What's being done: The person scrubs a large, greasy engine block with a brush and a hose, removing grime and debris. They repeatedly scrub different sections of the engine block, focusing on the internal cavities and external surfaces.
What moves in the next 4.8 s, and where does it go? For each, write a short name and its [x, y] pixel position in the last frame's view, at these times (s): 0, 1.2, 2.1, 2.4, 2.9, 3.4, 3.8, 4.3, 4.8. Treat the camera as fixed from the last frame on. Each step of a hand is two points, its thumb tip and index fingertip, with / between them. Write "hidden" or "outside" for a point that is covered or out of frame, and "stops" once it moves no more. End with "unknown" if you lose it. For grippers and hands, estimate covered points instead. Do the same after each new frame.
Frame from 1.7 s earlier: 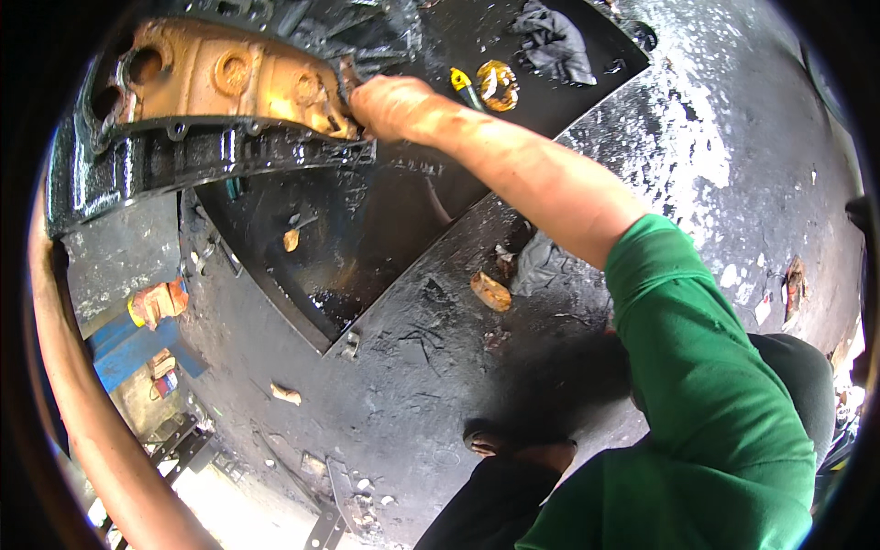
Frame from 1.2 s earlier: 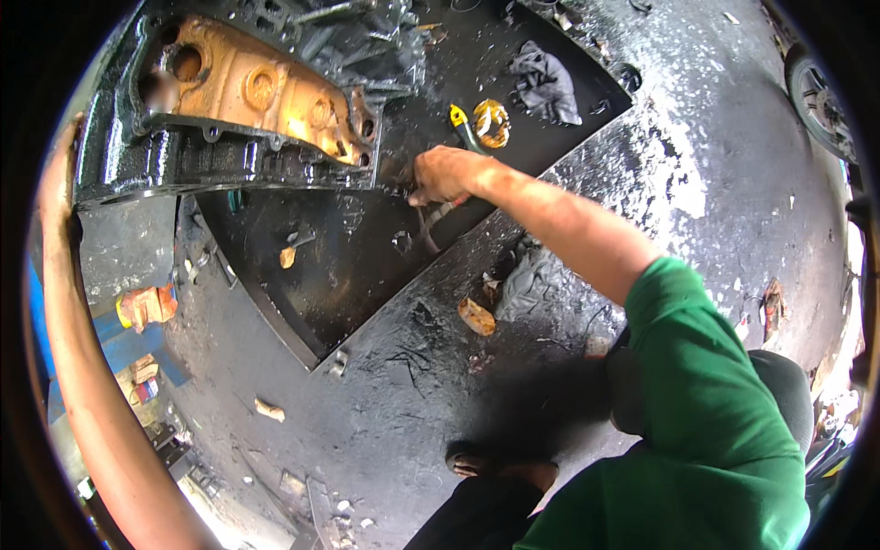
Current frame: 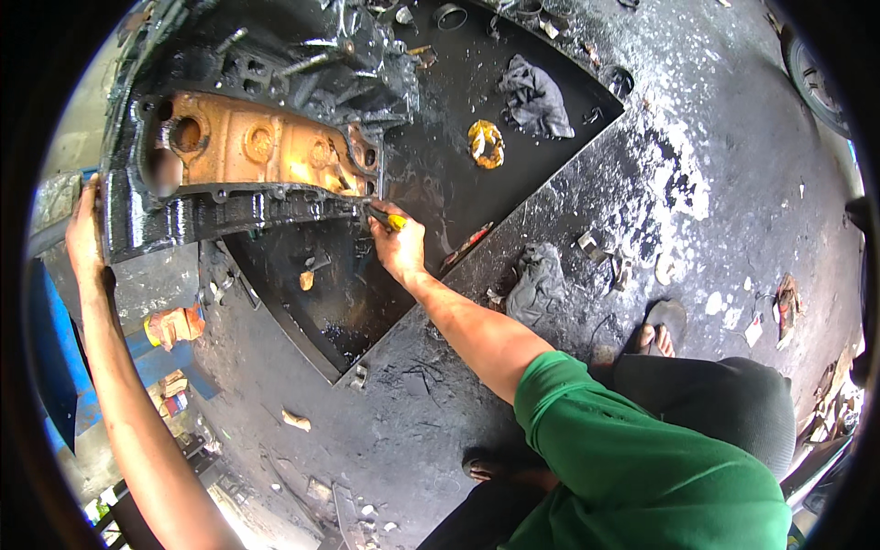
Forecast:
paintbrush with green and yellow handle: [384, 216] [374, 217] [399, 207] [387, 217] [359, 256] [371, 241] [380, 248] [386, 242] [347, 239]
left hand: [90, 184]/[96, 180] [96, 182]/[99, 183] [90, 181]/[97, 181] [91, 184]/[92, 179] [96, 178]/[101, 177] [96, 170]/[104, 175] [101, 169]/[108, 173] stops
right hand: [376, 221]/[380, 205] [376, 224]/[372, 207] [376, 214]/[375, 200] [376, 222]/[379, 207] [373, 256]/[350, 234] [379, 237]/[354, 218] [382, 243]/[351, 224] [391, 238]/[362, 220] [361, 240]/[342, 217]

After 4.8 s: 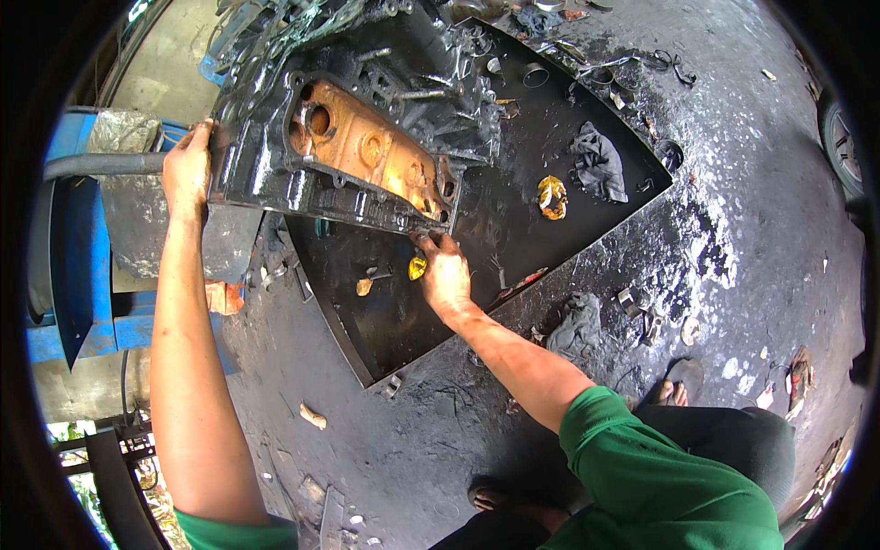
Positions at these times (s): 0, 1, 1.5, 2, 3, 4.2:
greasy engine block: [360, 126] [360, 123] [354, 127] [349, 119] stops
paintbrush with green and yellow handle: [418, 256] [432, 227] [415, 253] [429, 226] [385, 243] [408, 176]
right hand: [428, 260]/[416, 236] [423, 234]/[419, 216] [405, 238]/[399, 218] [406, 225]/[403, 210] [364, 224]/[351, 202] [360, 189]/[365, 164]

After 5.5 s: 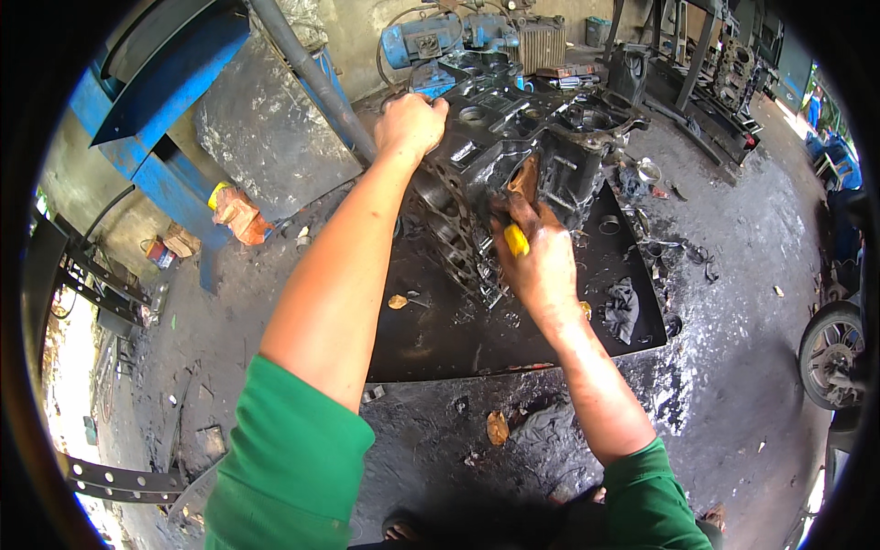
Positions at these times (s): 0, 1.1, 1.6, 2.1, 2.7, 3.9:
paintbrush with green and yellow handle: [507, 227] [516, 203] [501, 165] [565, 119] [587, 125] [649, 262]
right hand: [503, 228]/[506, 207] [502, 208]/[512, 194] [502, 173]/[516, 166] [554, 155]/[564, 154] [573, 177]/[585, 166] [623, 278]/[634, 267]

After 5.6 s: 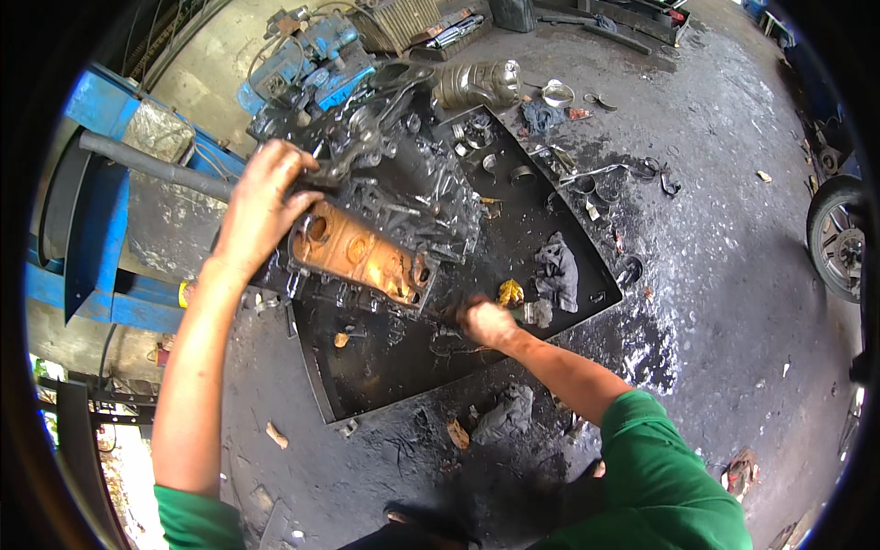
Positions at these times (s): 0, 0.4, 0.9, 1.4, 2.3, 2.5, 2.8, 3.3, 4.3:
greasy engine block: [364, 206] [360, 208] [356, 211] [353, 201] [342, 216] [342, 215] [339, 212] [334, 221] [326, 223]
paintbrush with green and yellow handle: [506, 316] [511, 334] stops
blue-gray cleaning rag: [555, 271] [527, 279] [451, 337] [434, 322] [324, 187] [307, 190] [296, 189] [287, 180] [284, 192]
left hand: [309, 193]/[303, 158] [274, 179]/[253, 163] [243, 174]/[238, 184] [250, 174]/[243, 185] [252, 176]/[252, 188] [254, 174]/[253, 187] [255, 175]/[252, 184] [255, 171]/[258, 186] [255, 172]/[260, 184]
right hand: [469, 326]/[467, 315] [532, 276]/[526, 260] [466, 346]/[457, 340] [434, 333]/[429, 325] [382, 177]/[362, 150] [366, 179]/[348, 150] [345, 167]/[339, 146] [341, 161]/[329, 138] [340, 168]/[322, 146]

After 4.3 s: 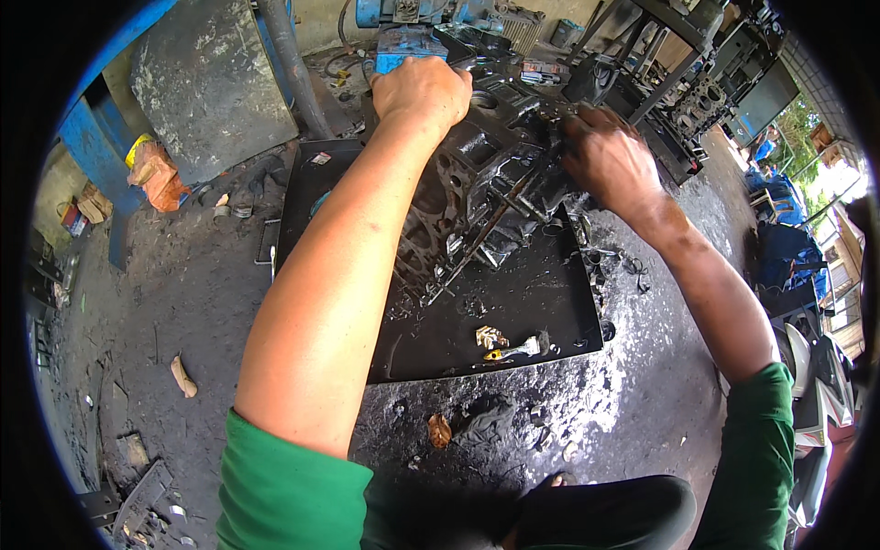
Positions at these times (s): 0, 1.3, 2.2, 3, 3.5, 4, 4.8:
greasy engine block: [481, 172] [527, 188] [531, 176] [515, 163] [537, 162] [530, 150] [506, 165]
blue-gray cleaning rag: [564, 137] [553, 344] [568, 340] stops
left hand: [464, 74]/[430, 83] [557, 145]/[552, 126] [543, 127]/[532, 100] [483, 93]/[439, 63] [478, 85]/[436, 62] [459, 85]/[421, 66] [468, 86]/[427, 65]
right hand: [576, 155]/[576, 128] [548, 340]/[552, 325] [590, 249]/[606, 232] [573, 179]/[592, 156] [560, 176]/[585, 162] [564, 176]/[582, 158] [596, 288]/[594, 291]

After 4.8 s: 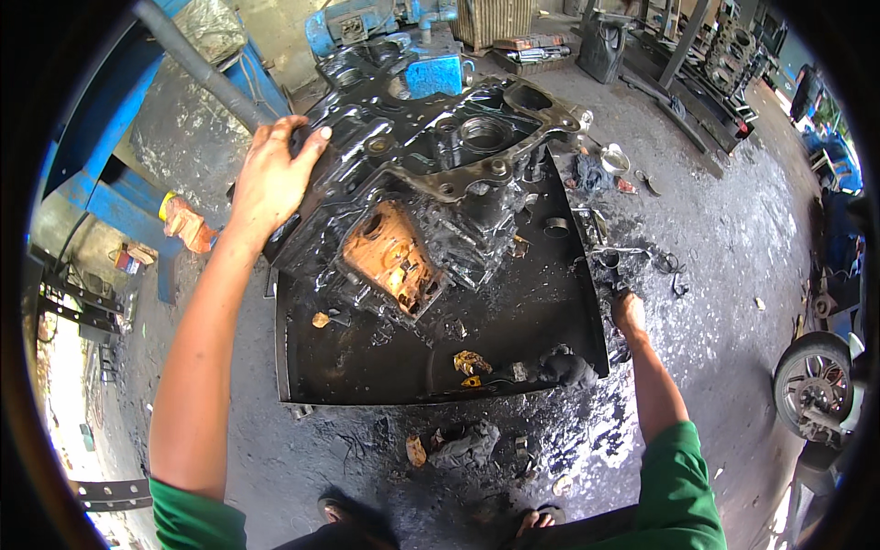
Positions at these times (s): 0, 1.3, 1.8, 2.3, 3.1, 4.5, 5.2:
greasy engine block: [413, 192] [389, 215] [383, 217] [386, 216] [387, 220] [382, 210] [383, 206]
small metal scraper: [623, 293] [461, 203] [476, 230] [453, 192] [477, 221] [455, 187] [456, 182]
left hand: [324, 132]/[298, 121] [342, 125]/[304, 104] [343, 119]/[311, 106] [343, 121]/[311, 100] [341, 118]/[311, 102] stops
right hand: [617, 296]/[616, 298] [458, 238]/[486, 226] [454, 231]/[480, 242] [458, 215]/[478, 222] [450, 220]/[469, 225] [437, 198]/[448, 205] [452, 201]/[462, 193]

